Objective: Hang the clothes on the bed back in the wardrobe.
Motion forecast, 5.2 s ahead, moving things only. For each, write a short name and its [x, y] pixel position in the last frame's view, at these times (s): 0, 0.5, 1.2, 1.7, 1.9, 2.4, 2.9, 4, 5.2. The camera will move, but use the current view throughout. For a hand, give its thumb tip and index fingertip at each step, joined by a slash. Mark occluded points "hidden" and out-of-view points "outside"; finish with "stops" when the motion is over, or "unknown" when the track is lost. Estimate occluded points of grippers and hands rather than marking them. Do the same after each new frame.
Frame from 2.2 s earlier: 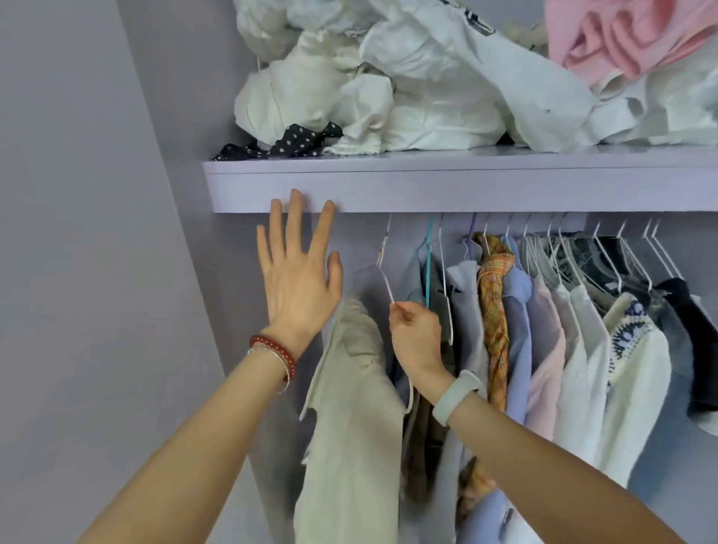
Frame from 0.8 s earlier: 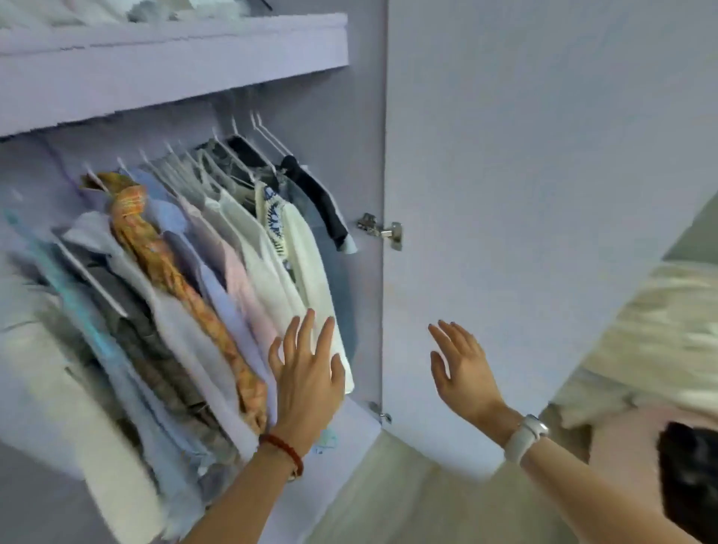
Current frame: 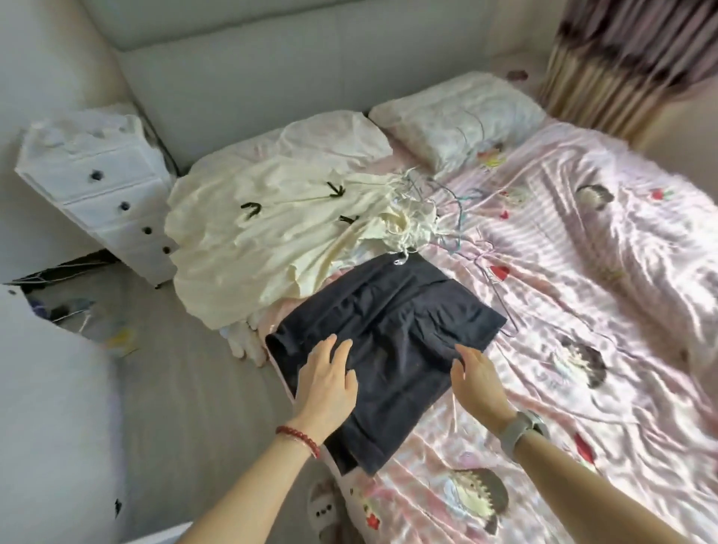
black trousers on pink hanger: [387, 348] [393, 345] [389, 340] [410, 349] [399, 327] [327, 404] outside hidden hidden
left hand: [351, 365]/[346, 334] [426, 328]/[424, 298] [418, 335]/[425, 320] [399, 251]/[403, 238] [369, 246]/[371, 221] [241, 416]/[236, 419] outside unknown
right hand: [459, 362]/[459, 345] [504, 300]/[522, 297] [508, 332]/[508, 339] [522, 309]/[520, 312] [512, 249]/[508, 256] [358, 256]/[372, 266] outside unknown

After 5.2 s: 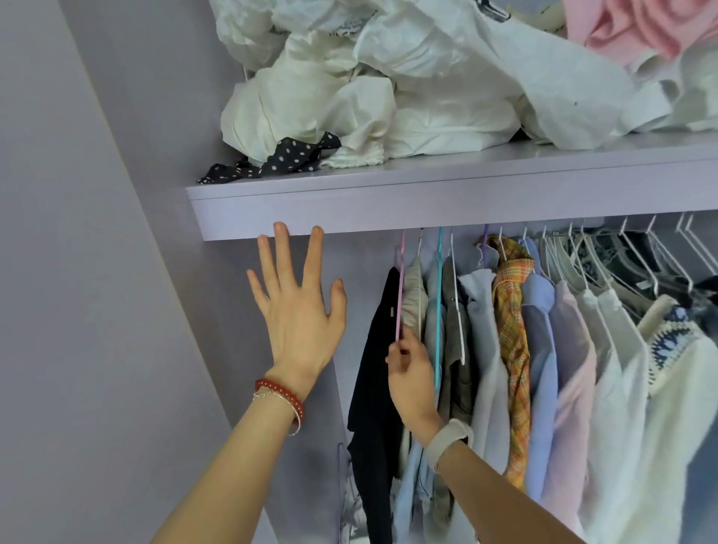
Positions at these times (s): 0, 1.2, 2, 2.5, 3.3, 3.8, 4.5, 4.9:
black trousers on pink hanger: [376, 409] hidden hidden hidden hidden hidden [399, 464] [399, 464]

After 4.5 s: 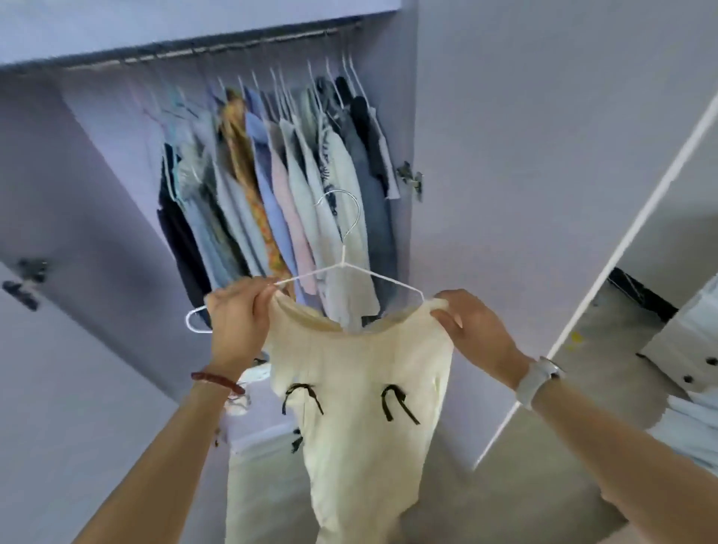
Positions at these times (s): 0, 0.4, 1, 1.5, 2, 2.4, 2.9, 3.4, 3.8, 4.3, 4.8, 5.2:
cream dress with black bows on hanger: [359, 409] [265, 339] [171, 318] [109, 286] [95, 241] [118, 251] [134, 219] stops
blue gingham dress on hanger: [690, 432] [690, 432] [690, 432] [690, 432] [690, 432] [690, 432] [690, 432] [690, 432] [690, 432] [690, 432] outside outside
left hand: [266, 283]/[274, 290] [53, 282]/[71, 286] outside outside outside outside [24, 170]/outside [301, 291]/[307, 269] [611, 430]/[631, 416] outside outside outside
right hand: [436, 308]/[434, 293] [281, 213]/[270, 218] [131, 203]/[147, 212] [60, 188]/[62, 198] [56, 136]/[68, 148] [77, 148]/[87, 153] [114, 174]/[107, 152] [377, 307]/[386, 282] [714, 535]/outside outside outside outside

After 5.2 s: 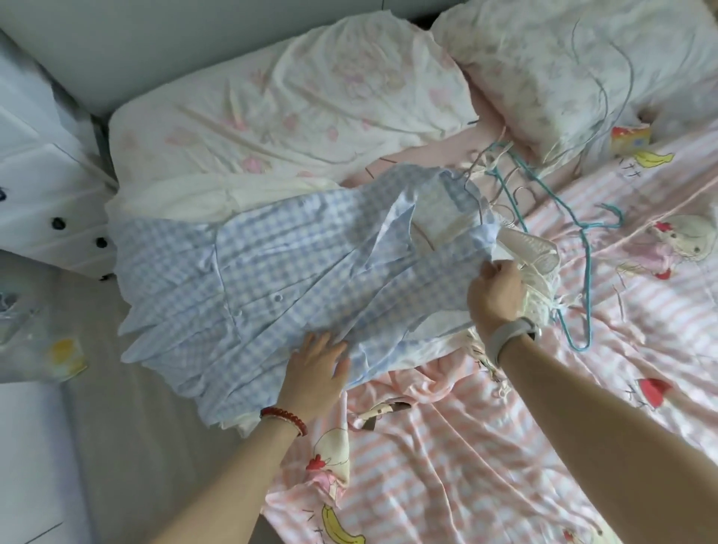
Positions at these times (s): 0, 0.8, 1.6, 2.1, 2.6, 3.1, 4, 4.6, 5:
blue gingham dress on hanger: [303, 286] [338, 428] outside hidden hidden hidden hidden hidden hidden
left hand: [345, 354]/[348, 346] [323, 518]/[324, 535] unknown
right hand: [493, 267]/[489, 271] [693, 486]/[678, 460] unknown

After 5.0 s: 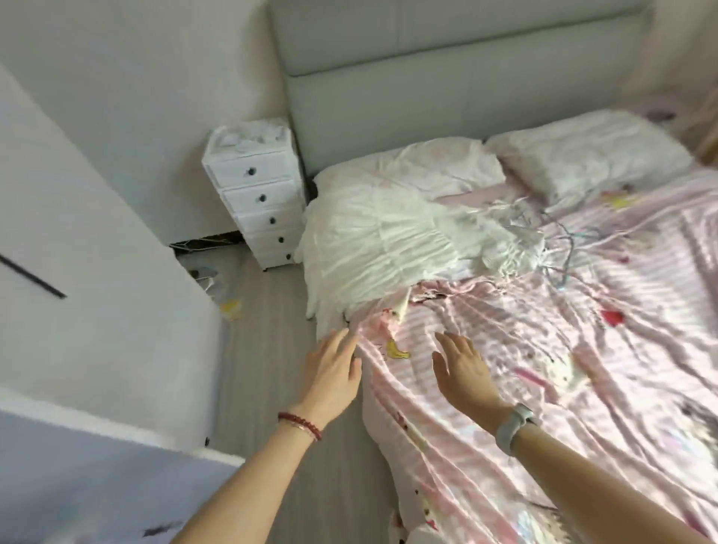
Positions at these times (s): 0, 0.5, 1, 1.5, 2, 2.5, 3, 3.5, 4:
white smocked dress on teal hanger: [393, 247] [393, 247] [421, 247] [424, 246] [425, 234] [401, 276] [358, 395] outside outside
left hand: [356, 353]/[357, 327] [448, 257]/[447, 250] [461, 257]/[459, 249] [469, 240]/[465, 243] [455, 224]/[455, 226] [399, 229]/[400, 227] [341, 264]/[321, 244] [350, 449]/[359, 457] outside
right hand: [435, 351]/[437, 329] [533, 278]/[535, 273] [574, 271]/[585, 268] [592, 262]/[585, 267] [585, 253]/[573, 253] [556, 245]/[544, 253] [479, 348]/[472, 365] [468, 494]/[456, 475] outside

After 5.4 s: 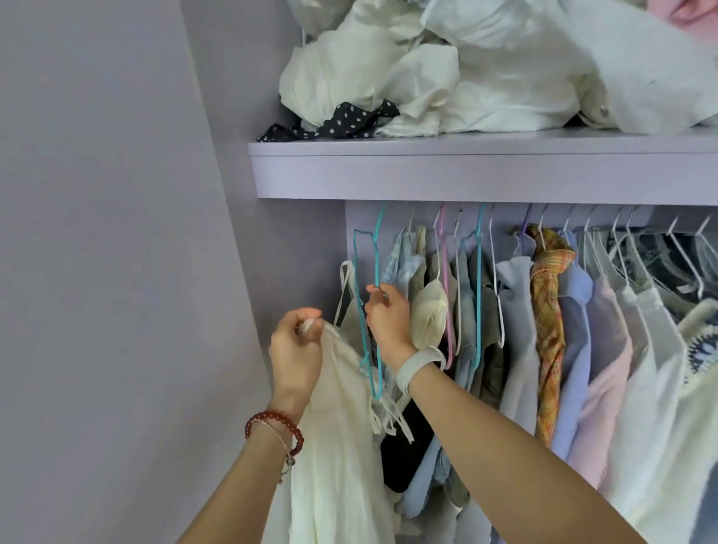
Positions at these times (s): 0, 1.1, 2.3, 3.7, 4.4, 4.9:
white smocked dress on teal hanger: [337, 437] [354, 399] outside hidden hidden hidden
left hand: [313, 321]/[319, 312] [357, 342]/[350, 334] outside unknown
right hand: [375, 292]/[363, 290] [407, 273]/[399, 274] outside unknown

